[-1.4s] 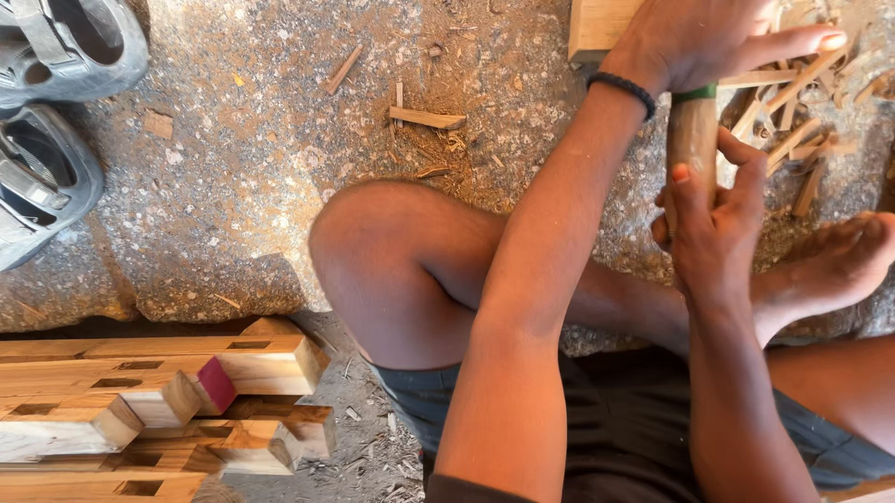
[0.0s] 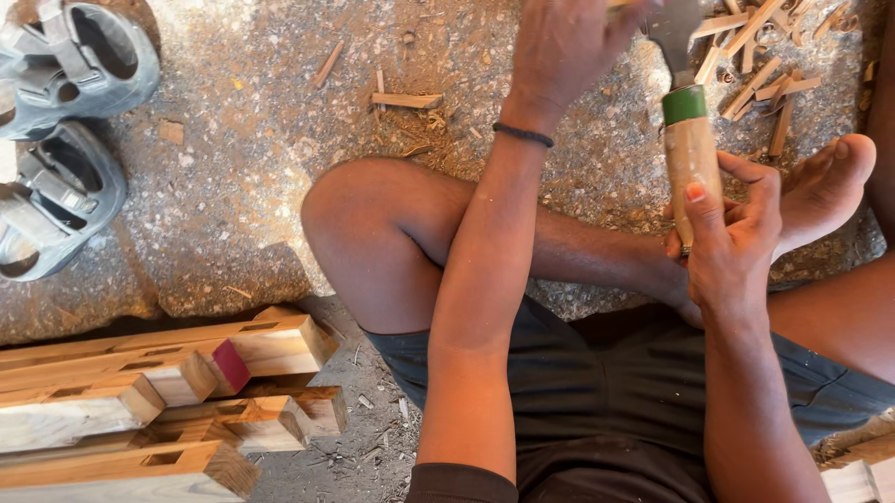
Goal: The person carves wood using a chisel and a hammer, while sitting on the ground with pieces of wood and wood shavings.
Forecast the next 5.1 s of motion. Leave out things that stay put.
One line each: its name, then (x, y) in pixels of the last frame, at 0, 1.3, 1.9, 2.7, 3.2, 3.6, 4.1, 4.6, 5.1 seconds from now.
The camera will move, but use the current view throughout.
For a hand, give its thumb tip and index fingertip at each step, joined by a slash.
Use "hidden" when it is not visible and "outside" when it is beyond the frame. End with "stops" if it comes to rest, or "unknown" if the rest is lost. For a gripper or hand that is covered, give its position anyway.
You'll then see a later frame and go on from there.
wood-handled chisel with green collar: (684, 106) (644, 38) outside outside outside outside outside outside outside
thin wooden peg: hidden hidden outside outside (295, 35) (326, 49) (321, 68) (325, 68) (330, 67)
right hand: (696, 183)/(721, 159) (635, 111)/(665, 89) outside outside (862, 266)/(847, 254) (884, 248)/(858, 239) outside outside outside

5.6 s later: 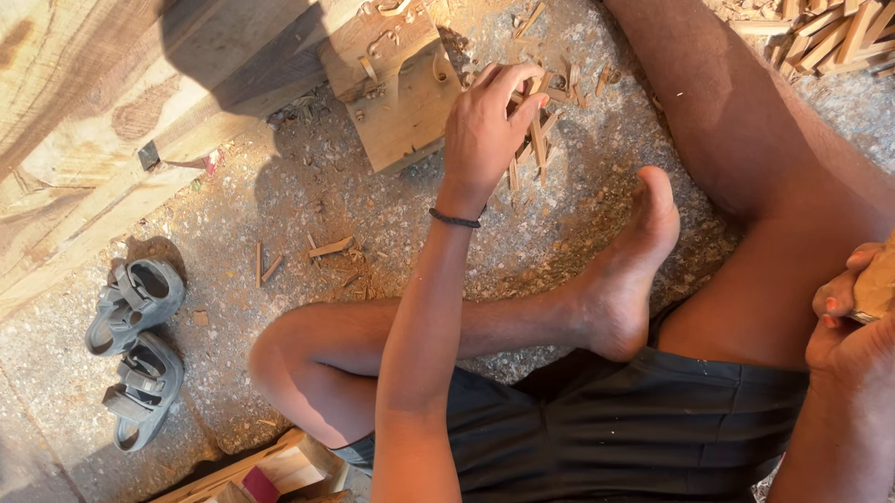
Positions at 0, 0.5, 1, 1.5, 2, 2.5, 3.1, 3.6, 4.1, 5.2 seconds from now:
wood-handled chisel with green collar: (880, 279) (884, 276) (886, 275) (806, 252) (716, 164) (702, 157) (559, 173) (530, 188) (511, 200) (495, 229)
flat wooden stick: hidden hidden (507, 110) (416, 91) (367, 88) (403, 83) (428, 112) (420, 112) (411, 125) (411, 125)
left hand: (540, 97)/(532, 72) (524, 119)/(518, 76) (492, 128)/(486, 109) (433, 112)/(428, 120) (388, 110)/(388, 127) (423, 91)/(403, 110) (453, 130)/(412, 94) (438, 132)/(408, 105) (446, 138)/(394, 97) (527, 185)/(512, 183)
right hand: outside/(865, 281) outside/(868, 271) outside/(863, 287) (822, 262)/(808, 252) (719, 252)/(720, 230) (697, 244)/(724, 218) (579, 246)/(601, 223) (547, 259)/(574, 227) (533, 265)/(558, 232) (525, 270)/(537, 250)

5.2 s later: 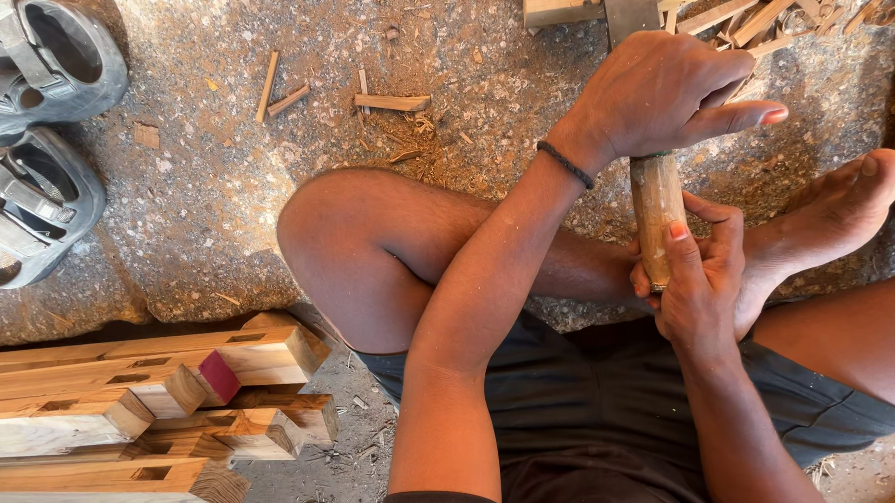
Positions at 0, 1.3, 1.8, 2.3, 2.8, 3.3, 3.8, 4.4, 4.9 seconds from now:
wood-handled chisel with green collar: (652, 159) (646, 140) (646, 114) (644, 26) (705, 76) (673, 136) (676, 130) (665, 106) (637, 41)
left hand: (763, 118)/(700, 105) (752, 36)/(744, 21) unknown
right hand: (679, 222)/(687, 200) (653, 219)/(678, 201) (663, 185)/(683, 171) (641, 131)/(661, 122) (714, 161)/(743, 142) (698, 228)/(719, 174) (705, 221)/(717, 166) (668, 204)/(698, 148) (633, 144)/(671, 93)

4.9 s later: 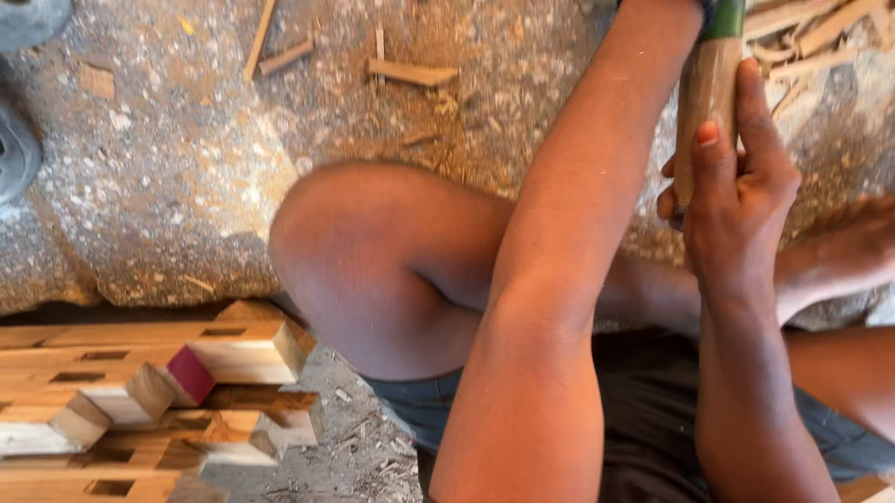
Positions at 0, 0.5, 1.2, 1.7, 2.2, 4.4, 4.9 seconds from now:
wood-handled chisel with green collar: (723, 20) (767, 71) (728, 107) (721, 48) outside (811, 97) (752, 125)
right hand: (704, 139)/(745, 84) (775, 169)/(803, 107) (739, 207)/(762, 150) (707, 150)/(745, 90) (715, 95)/(752, 28) (795, 194)/(823, 167) (763, 220)/(785, 181)

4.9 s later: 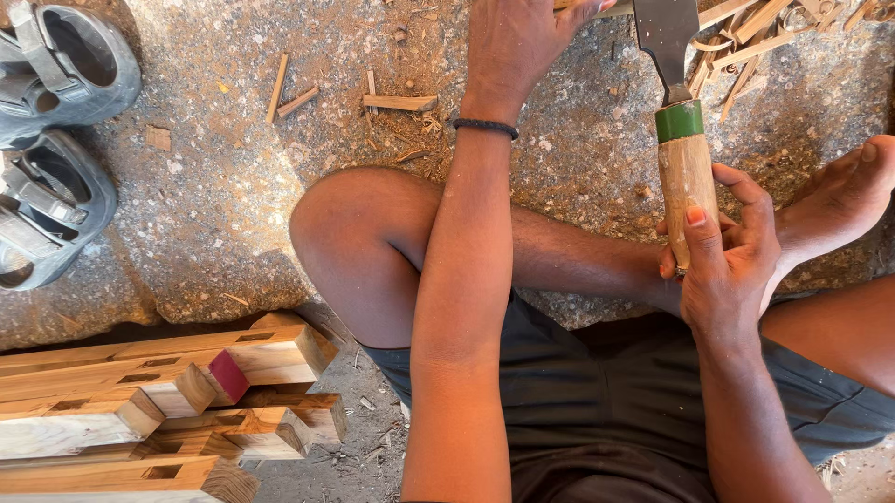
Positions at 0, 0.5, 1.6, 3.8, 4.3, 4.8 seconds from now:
wood-handled chisel with green collar: (678, 122) (686, 124) (686, 134) (670, 27) (682, 108) (678, 104)
left hand: (594, 1)/outside outside outside outside (835, 13)/(782, 19) (819, 2)/(779, 6)
right hand: (698, 204)/(720, 168) (702, 210)/(726, 176) (702, 218)/(728, 180) (681, 123)/(702, 92) (714, 195)/(730, 166) (714, 189)/(727, 155)

